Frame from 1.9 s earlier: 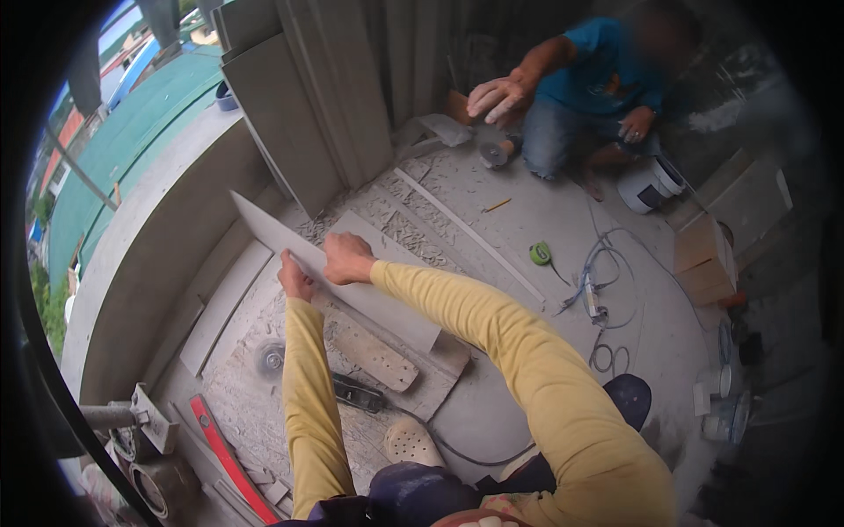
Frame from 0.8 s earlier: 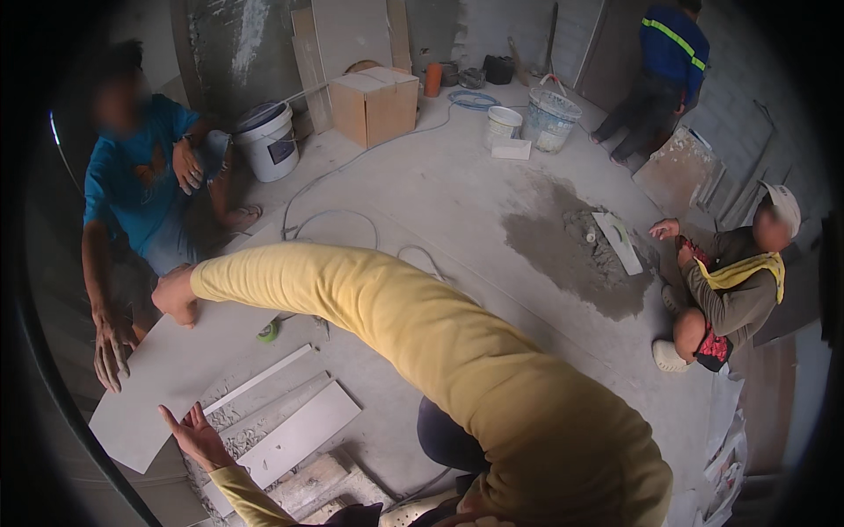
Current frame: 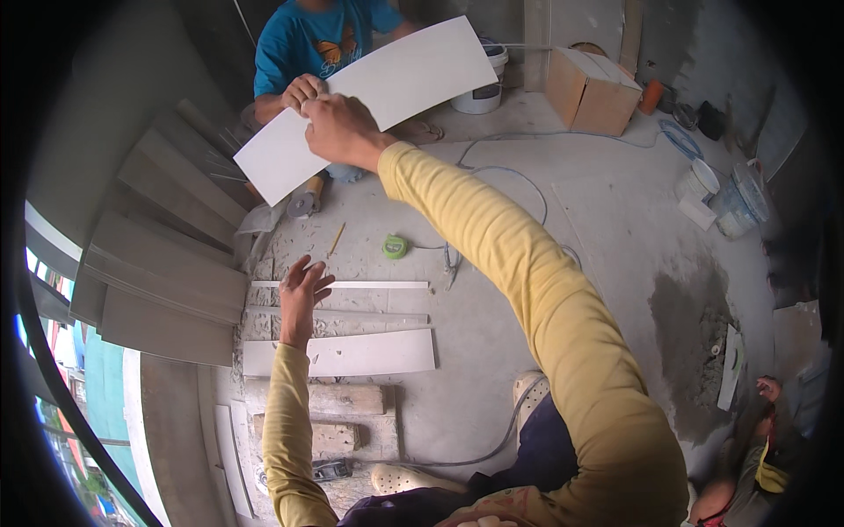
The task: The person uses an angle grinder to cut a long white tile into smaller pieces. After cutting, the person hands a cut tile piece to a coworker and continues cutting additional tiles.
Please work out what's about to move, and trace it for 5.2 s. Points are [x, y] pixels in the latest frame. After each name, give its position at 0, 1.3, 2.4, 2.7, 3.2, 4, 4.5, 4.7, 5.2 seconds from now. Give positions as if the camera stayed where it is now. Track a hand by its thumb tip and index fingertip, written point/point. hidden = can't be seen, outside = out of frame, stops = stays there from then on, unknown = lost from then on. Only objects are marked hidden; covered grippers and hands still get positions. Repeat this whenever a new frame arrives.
wide white cut tile: [369, 103] [391, 64] stops
left hand: [317, 265]/[312, 255] [295, 309]/[280, 303] [320, 302]/[303, 293] [322, 300]/[305, 291] unknown
right hand: [316, 129]/[314, 120] [395, 226]/[393, 218] [390, 236]/[386, 232] stops

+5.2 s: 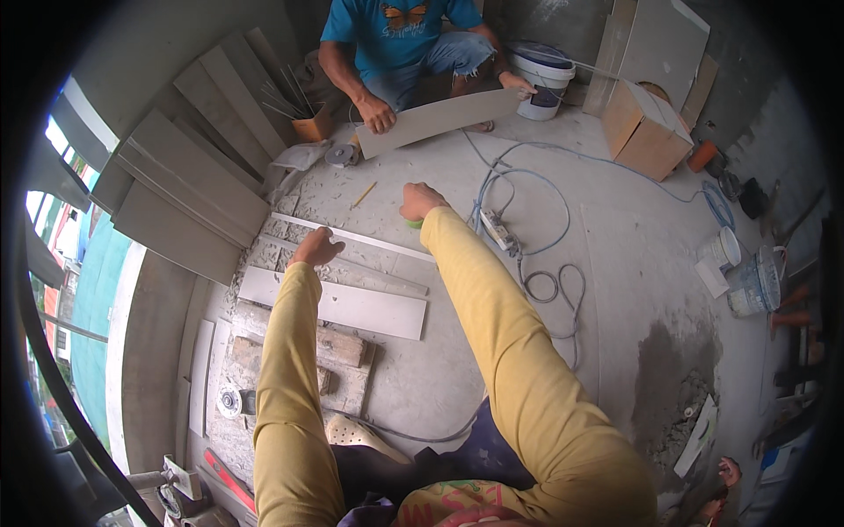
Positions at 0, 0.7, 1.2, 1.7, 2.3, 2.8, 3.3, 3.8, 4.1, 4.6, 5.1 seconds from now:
right hand: [411, 208]/[411, 203] [410, 207]/[408, 203] [409, 208]/[409, 202] [409, 209]/[409, 202] [411, 208]/[410, 203] [409, 209]/[409, 202] [411, 214]/[417, 203] [418, 225]/[420, 217] [369, 289]/[368, 280] [354, 316]/[352, 312] [345, 322]/[345, 296]

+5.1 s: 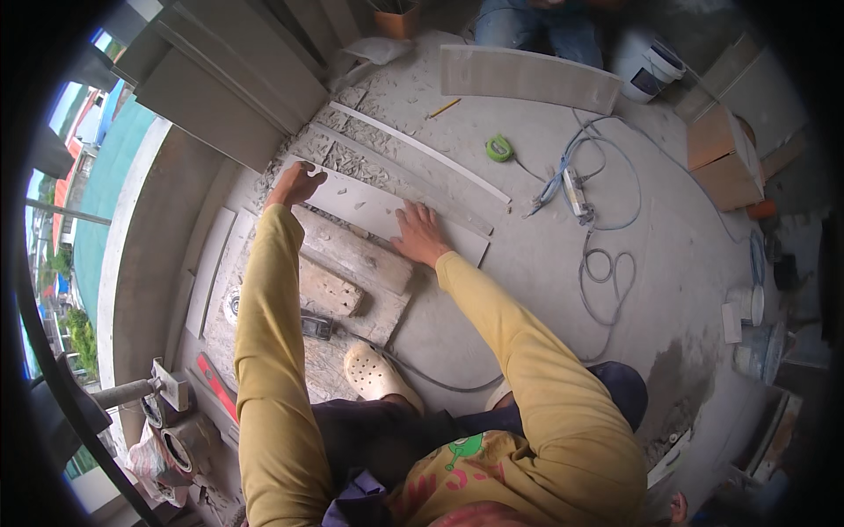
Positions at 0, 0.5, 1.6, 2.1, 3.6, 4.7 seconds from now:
narrow white tile strip: [425, 146] [425, 146] [425, 146] [420, 143] [362, 151] [373, 175]
left hand: [327, 174]/[314, 167] [344, 173]/[332, 168] [344, 175]/[331, 168] [350, 188]/[334, 179] [351, 122]/[357, 128] [403, 160]/[385, 169]
right hand: [396, 239]/[401, 209] [402, 248]/[406, 210] [396, 244]/[403, 211] [470, 178]/[472, 172] [391, 220]/[386, 220] [427, 177]/[455, 143]

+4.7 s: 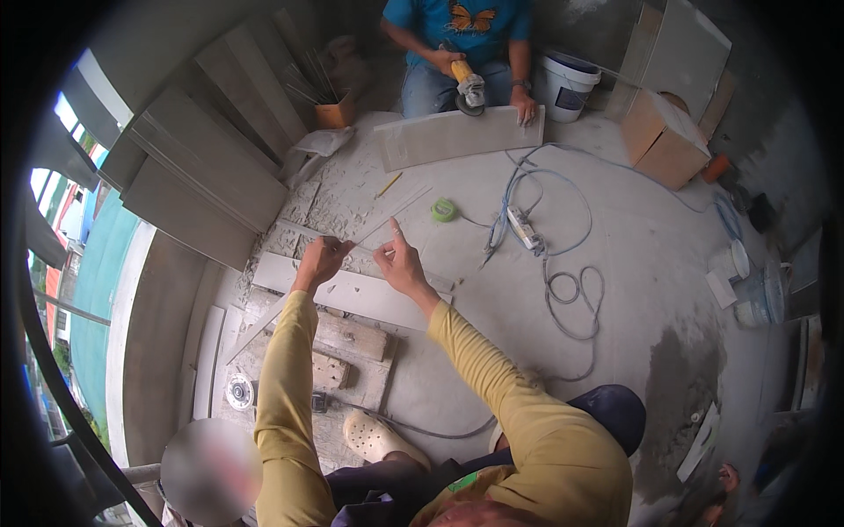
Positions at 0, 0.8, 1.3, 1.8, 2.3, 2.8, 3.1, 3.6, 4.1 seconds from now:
narrow white tile strip: [332, 261] [342, 265] [337, 265] [223, 355] [280, 497] [317, 498] [328, 503] [317, 505] [311, 505]
dark teal angle grinder: [255, 394] [255, 394] [255, 394] [255, 394] [252, 410] [253, 407] [251, 414] [253, 421] [261, 480]
left hand: [353, 242]/[340, 254] [358, 250]/[346, 259] [356, 245]/[346, 254] [242, 337]/[242, 343] [282, 488]/[291, 495] [325, 491]/[318, 493] [335, 493]/[327, 493] [324, 488]/[312, 492] [296, 439]/[296, 430]
right hand: [376, 253]/[394, 217] [399, 247]/[415, 223] [396, 252]/[409, 238] [328, 352]/[323, 328] [306, 406]/[291, 381] [300, 406]/[289, 376] [300, 404]/[285, 373] [294, 403]/[290, 378] [331, 449]/[294, 429]

